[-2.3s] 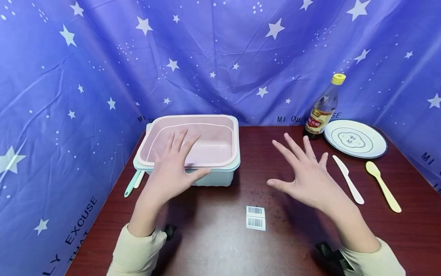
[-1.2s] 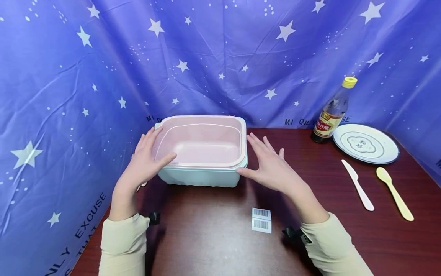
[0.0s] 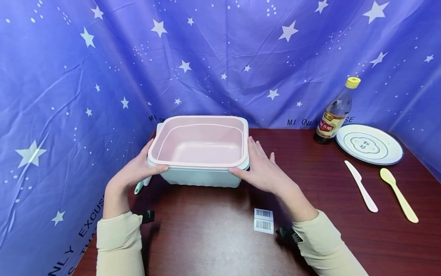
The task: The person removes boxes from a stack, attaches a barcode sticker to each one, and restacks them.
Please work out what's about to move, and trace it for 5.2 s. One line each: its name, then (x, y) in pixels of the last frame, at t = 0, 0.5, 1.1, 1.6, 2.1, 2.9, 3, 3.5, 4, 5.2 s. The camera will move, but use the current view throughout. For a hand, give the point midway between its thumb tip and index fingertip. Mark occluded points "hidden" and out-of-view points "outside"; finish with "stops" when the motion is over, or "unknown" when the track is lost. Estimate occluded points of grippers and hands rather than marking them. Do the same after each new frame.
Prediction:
pink plastic tub: (200, 143) (199, 143) (198, 137) (195, 129) (195, 125) (204, 118) (208, 118) (227, 119) (246, 122) (290, 125)
left hand: (163, 150) (161, 151) (161, 147) (154, 140) (151, 138) (156, 136) (157, 135) (176, 134) (194, 135) (233, 132)
right hand: (242, 151) (241, 151) (242, 144) (242, 140) (246, 139) (261, 138) (265, 138) (285, 140) (305, 144) (350, 142)

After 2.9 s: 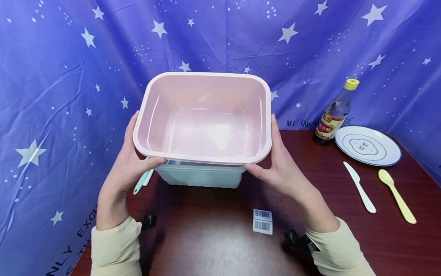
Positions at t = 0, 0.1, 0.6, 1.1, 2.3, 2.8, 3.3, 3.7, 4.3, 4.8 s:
pink plastic tub: (204, 119) (208, 119) (226, 120) (245, 122) (289, 126) (310, 128) (319, 135) (314, 140) (305, 145) (307, 155)
left hand: (156, 136) (157, 135) (176, 135) (194, 135) (233, 132) (254, 133) (266, 138) (265, 143) (261, 147) (269, 153)
right hand: (261, 138) (264, 138) (284, 141) (304, 144) (349, 143) (374, 145) (387, 146) (377, 149) (358, 153) (361, 161)

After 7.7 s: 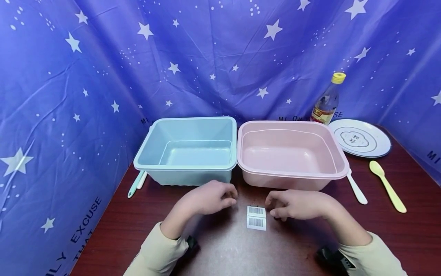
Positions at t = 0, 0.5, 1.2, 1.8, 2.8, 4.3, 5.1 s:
white barcode sticker: (256, 212) (256, 211) (253, 203) (253, 202) (255, 198) (265, 192) (266, 183)
white barcode sticker: (256, 223) (256, 223) (250, 212) (251, 210) (255, 208) (245, 217) (245, 217)
light blue sticker backing paper: (256, 218) (256, 217) (251, 207) (251, 206) (254, 205) (248, 214) (248, 214)
left hand: (239, 202) (252, 211) (251, 204) (254, 200) (255, 198) (260, 200) (261, 193)
right hand: (272, 213) (264, 211) (261, 208) (258, 201) (263, 200) (279, 194) (280, 187)

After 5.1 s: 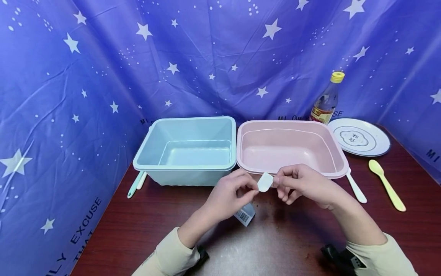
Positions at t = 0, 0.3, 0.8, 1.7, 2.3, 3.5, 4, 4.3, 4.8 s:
white barcode sticker: (265, 182) (265, 183) (273, 186) (286, 185) (286, 181) stops
white barcode sticker: (243, 217) (243, 217) (243, 217) (243, 217) (243, 217) (243, 217) (239, 214) (241, 206) (248, 195)
light blue sticker backing paper: (245, 213) (245, 213) (245, 213) (245, 213) (245, 213) (245, 213) (240, 209) (241, 202) (249, 191)
left hand: (261, 193) (257, 185) (266, 187) (281, 196) (281, 194) (242, 197) (243, 200) (243, 195) (250, 194)
right hand: (279, 186) (285, 180) (288, 191) (299, 191) (299, 195) (261, 207) (255, 204) (258, 204) (252, 205)

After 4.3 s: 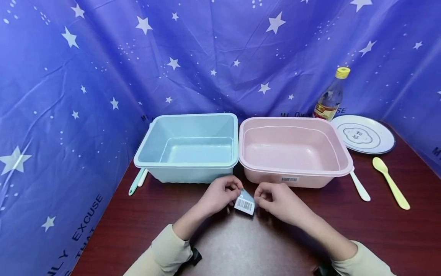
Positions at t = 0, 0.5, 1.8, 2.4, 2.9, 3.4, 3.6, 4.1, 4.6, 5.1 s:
white barcode sticker: (245, 205) (251, 195) (263, 201) (270, 200) (269, 199) (258, 193) (258, 195) (256, 187) (252, 188) (234, 187)
light blue sticker backing paper: (245, 202) (253, 190) (249, 195) (247, 198) (246, 201) stops
left hand: (245, 194) (253, 193) (243, 196) (244, 199) (241, 195) (259, 203) (261, 203) (251, 193) (246, 192) (230, 189)
right hand: (261, 202) (255, 203) (276, 204) (284, 204) (284, 203) (271, 201) (266, 201) (265, 192) (265, 193) (246, 194)

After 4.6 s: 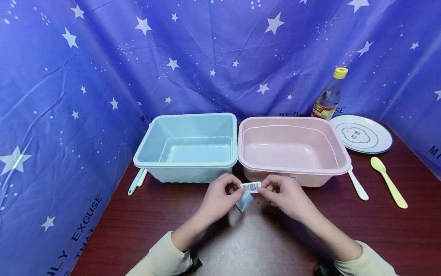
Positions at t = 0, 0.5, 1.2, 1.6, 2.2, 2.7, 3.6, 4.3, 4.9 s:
white barcode sticker: (251, 187) (233, 186) (205, 181) (198, 177) (198, 175) stops
left hand: (245, 191) (229, 188) (203, 185) (197, 183) (195, 180) (197, 182) (253, 176) (259, 174) (261, 160)
right hand: (264, 192) (245, 194) (216, 191) (208, 187) (209, 186) (214, 189) (282, 160) (355, 140) (358, 148)

